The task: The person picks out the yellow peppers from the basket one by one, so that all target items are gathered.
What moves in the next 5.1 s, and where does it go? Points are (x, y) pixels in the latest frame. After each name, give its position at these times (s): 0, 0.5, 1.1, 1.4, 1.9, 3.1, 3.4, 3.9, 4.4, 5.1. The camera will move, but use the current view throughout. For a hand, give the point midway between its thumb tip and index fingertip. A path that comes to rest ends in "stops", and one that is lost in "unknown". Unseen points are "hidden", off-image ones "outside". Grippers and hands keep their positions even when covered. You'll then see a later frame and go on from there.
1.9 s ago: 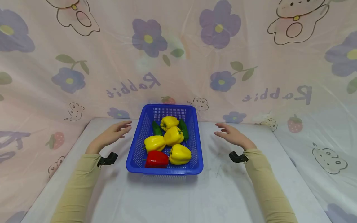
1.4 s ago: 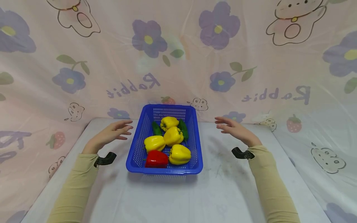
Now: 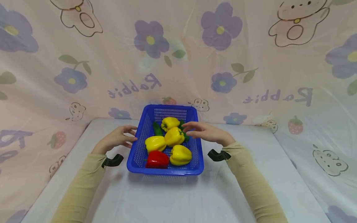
yellow bell pepper: (181, 155) (181, 155) (181, 155) (181, 155) (181, 155) (181, 157) (181, 157) (181, 152) (181, 136) (191, 125)
right hand: (186, 131) (179, 138) (177, 144) (176, 147) (176, 150) (176, 154) (177, 154) (178, 150) (181, 131) (195, 118)

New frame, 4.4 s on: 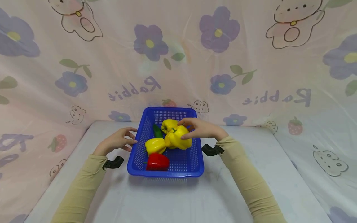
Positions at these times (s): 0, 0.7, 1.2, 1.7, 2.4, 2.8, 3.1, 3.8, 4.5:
yellow bell pepper: (181, 138) (191, 127) (199, 124) (204, 123) (210, 123) (210, 126) (207, 131) (205, 134) (205, 134)
right hand: (180, 133) (194, 120) (202, 117) (209, 116) (216, 117) (215, 120) (212, 125) (211, 128) (211, 128)

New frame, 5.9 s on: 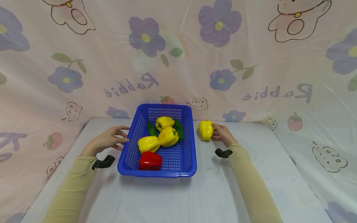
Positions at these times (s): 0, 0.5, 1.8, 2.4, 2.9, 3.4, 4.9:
right hand: (214, 126) (215, 126) (221, 115) (213, 110) (202, 110) (192, 112) (174, 124)

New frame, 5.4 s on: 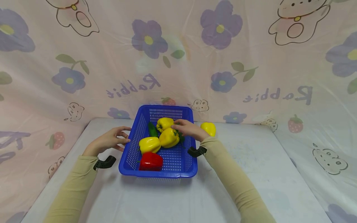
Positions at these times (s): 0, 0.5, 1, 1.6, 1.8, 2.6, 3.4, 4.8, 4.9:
right hand: (174, 125) (173, 126) (173, 127) (172, 129) (171, 130) (173, 134) (173, 135) stops

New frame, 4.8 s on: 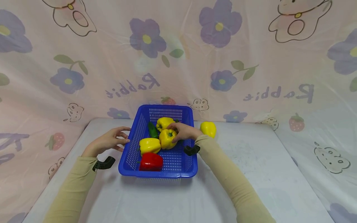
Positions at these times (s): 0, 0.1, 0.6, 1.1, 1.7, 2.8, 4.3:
yellow bell pepper: (168, 139) (168, 139) (168, 139) (171, 137) (178, 132) (197, 124) (213, 124)
right hand: (171, 136) (171, 136) (170, 137) (173, 134) (181, 127) (201, 117) (220, 117)

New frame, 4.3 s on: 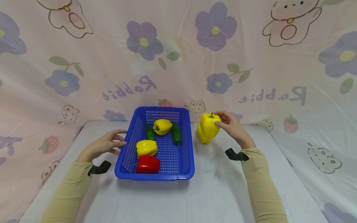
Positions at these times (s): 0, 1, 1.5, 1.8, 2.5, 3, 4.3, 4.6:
yellow bell pepper: (210, 126) (220, 132) (222, 132) (222, 134) (221, 137) stops
right hand: (216, 118) (226, 124) (228, 123) (229, 125) (226, 129) (227, 128) (234, 121) (232, 116)

